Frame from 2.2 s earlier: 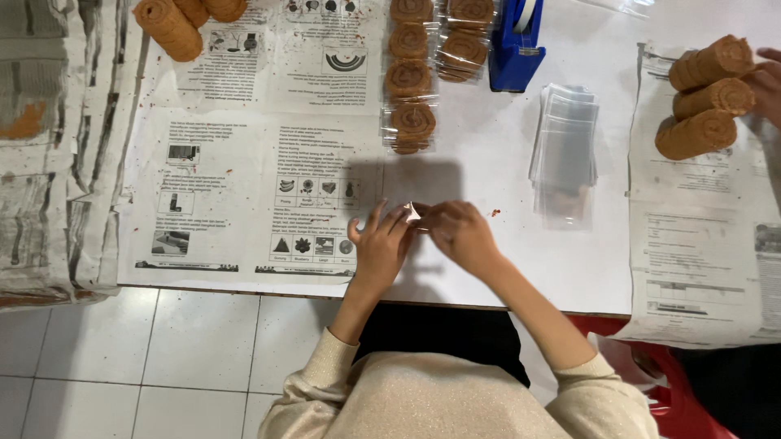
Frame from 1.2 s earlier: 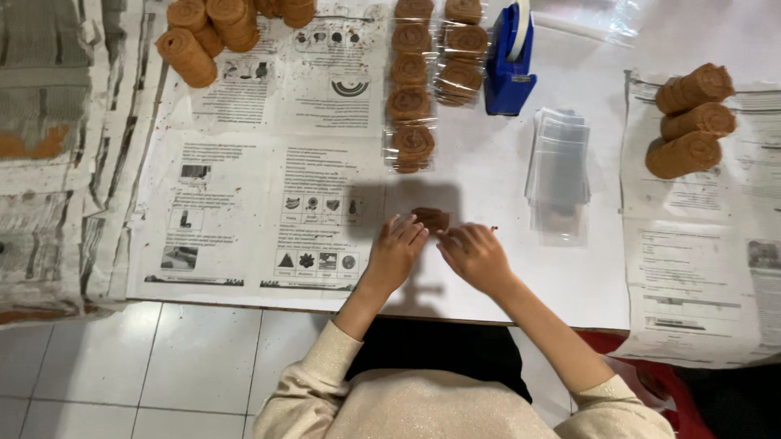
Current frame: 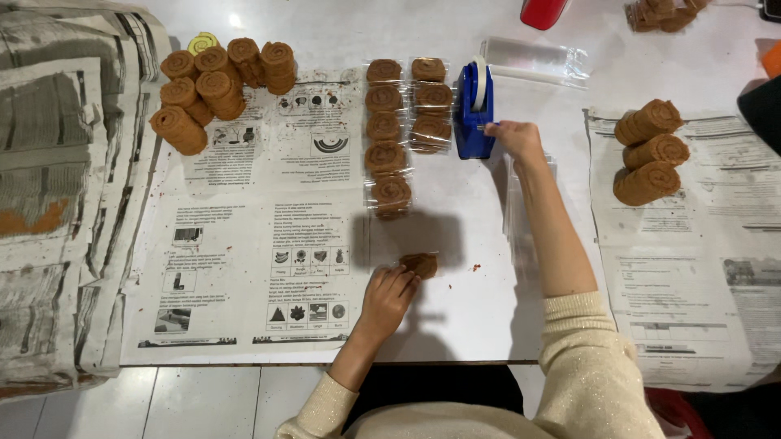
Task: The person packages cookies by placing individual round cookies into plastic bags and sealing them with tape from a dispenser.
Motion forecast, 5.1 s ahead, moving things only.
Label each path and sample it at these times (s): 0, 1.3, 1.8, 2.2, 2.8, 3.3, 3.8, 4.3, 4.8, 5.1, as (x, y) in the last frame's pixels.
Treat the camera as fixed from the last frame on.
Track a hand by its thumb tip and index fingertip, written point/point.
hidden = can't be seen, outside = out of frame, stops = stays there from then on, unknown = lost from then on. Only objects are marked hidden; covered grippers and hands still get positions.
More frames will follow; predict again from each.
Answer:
round brown cookie in clear plastic: (420, 265) (420, 262) (419, 262) (418, 260) (417, 263) (418, 269) (419, 269) (420, 267) (422, 265) (463, 206)
right hand: (481, 124)/(497, 125) (427, 274)/(428, 272) (428, 276)/(427, 270) (424, 275)/(428, 267) (428, 279)/(429, 277) (426, 281)/(426, 283) (421, 290)/(425, 285) (424, 278)/(424, 272) (428, 278)/(425, 272) (463, 216)/(465, 215)

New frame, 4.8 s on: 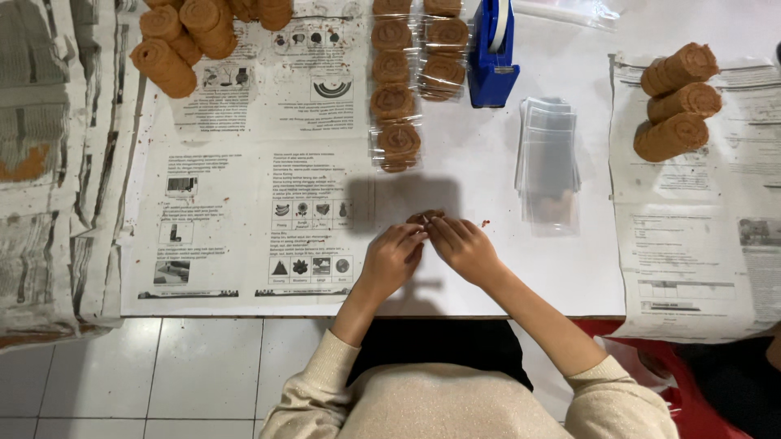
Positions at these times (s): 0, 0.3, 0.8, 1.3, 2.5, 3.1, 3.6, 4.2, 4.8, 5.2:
round brown cookie in clear plastic: (426, 222) (473, 160) (446, 72) (448, 65) stops
stack of brown spiral cookies: (165, 68) (165, 68) (165, 68) (165, 68) (165, 68) (165, 68) (164, 66) (162, 75) (293, 177) (313, 192)
clear plastic bag: hidden hidden (551, 152) (555, 158) (417, 206) hidden hidden hidden hidden hidden
left hand: (423, 242)/(428, 234) (413, 241)/(416, 225) (405, 234)/(412, 228) (414, 231)/(424, 225) (352, 229)/(351, 207) (193, 108)/(164, 86) (199, 72)/(124, 65) (190, 82)/(142, 71) (312, 190)/(277, 164) (338, 206)/(288, 171)
right hand: (433, 235)/(430, 229) (473, 170)/(475, 169) (451, 76)/(449, 70) (562, 176)/(589, 167) (426, 220)/(437, 215) (410, 213)/(410, 205) (414, 220)/(413, 216) (409, 223)/(410, 221) (405, 220)/(405, 214) (414, 222)/(417, 219)

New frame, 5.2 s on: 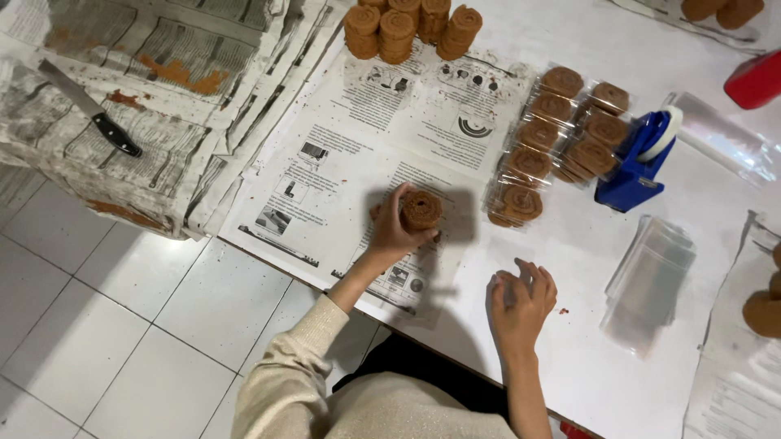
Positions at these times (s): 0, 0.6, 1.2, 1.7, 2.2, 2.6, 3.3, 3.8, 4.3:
round brown spiral cookie: hidden hidden (487, 264) (526, 280) (510, 287) stops
clear plastic bag: hidden hidden (499, 280) (494, 287) (494, 298) (494, 300) (503, 302) (503, 293) (507, 290)
left hand: (438, 234)/(410, 185) (434, 227)/(420, 191) (494, 285)/(490, 241) (493, 313)/(490, 271) (483, 341)/(482, 314) (481, 335)/(482, 317) (489, 295)/(492, 291) (490, 286)/(492, 280) (493, 309)/(506, 294)
right hand: (499, 282)/(503, 280) (503, 280)/(506, 275) (531, 279)/(527, 261) (534, 291)/(548, 278) (506, 296)/(530, 283) (494, 307)/(523, 284) (520, 314)/(521, 309) (498, 315)/(500, 299) (505, 313)/(502, 299)

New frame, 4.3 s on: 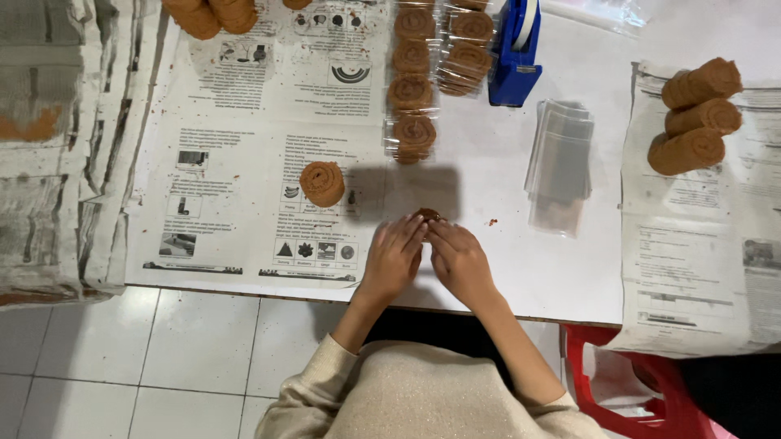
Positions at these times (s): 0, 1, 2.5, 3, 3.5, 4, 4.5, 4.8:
round brown spiral cookie: (427, 219) (428, 224) (437, 212) stops
clear plastic bag: (427, 222) (428, 226) (439, 212) stops
left hand: (422, 245)/(428, 226) (416, 244)/(427, 225) (426, 222)/(430, 222) (433, 222)/(433, 222) stops
right hand: (434, 243)/(426, 232) (438, 223)/(436, 218) (493, 169)/(489, 164) (526, 58)/(526, 63) (520, 49)/(528, 58) (518, 85)/(520, 90) (520, 85)/(520, 85) (524, 81)/(521, 84)

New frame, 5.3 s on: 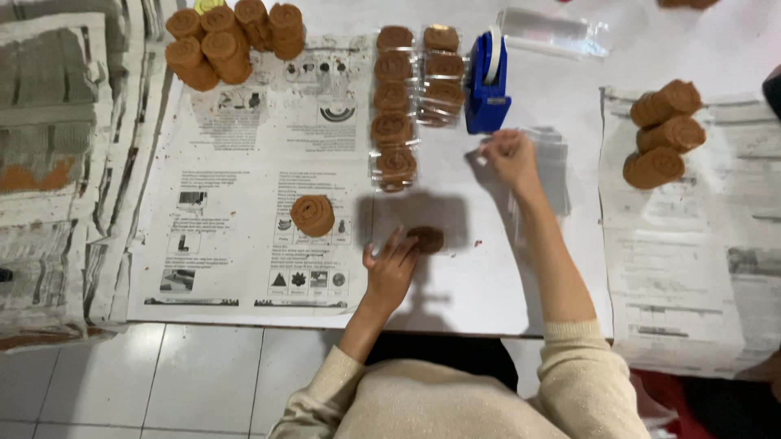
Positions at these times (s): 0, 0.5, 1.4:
right hand: (489, 147)/(490, 143) (432, 254)/(436, 251) (426, 256)/(431, 251)

